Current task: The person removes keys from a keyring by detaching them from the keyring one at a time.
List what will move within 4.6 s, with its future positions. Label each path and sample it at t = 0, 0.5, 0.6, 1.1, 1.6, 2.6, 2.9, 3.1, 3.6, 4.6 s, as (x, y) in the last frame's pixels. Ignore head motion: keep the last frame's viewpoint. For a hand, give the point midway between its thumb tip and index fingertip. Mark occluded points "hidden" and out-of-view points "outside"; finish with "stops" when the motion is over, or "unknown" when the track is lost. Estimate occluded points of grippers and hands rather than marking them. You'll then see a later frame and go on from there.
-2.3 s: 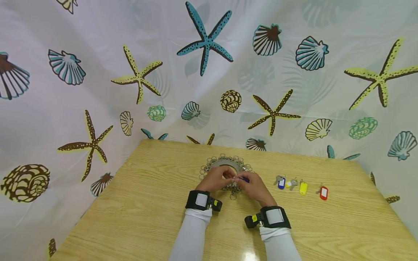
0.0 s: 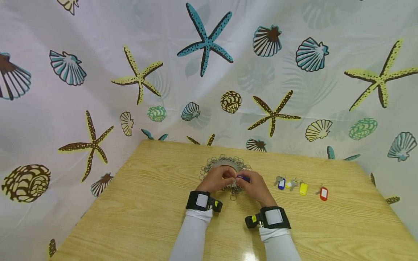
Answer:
key with blue tag: (242, 178) (243, 178) (243, 178) (243, 177) (242, 178) (258, 175) (264, 173) (265, 176) (266, 179) (266, 180)
left hand: (235, 176) (236, 177) (235, 178) (235, 177) (235, 176) (235, 173) (233, 172) (232, 171) (231, 170) (217, 183)
right hand: (235, 176) (235, 176) (235, 176) (235, 175) (235, 176) (257, 164) (264, 163) (266, 168) (267, 172) (227, 186)

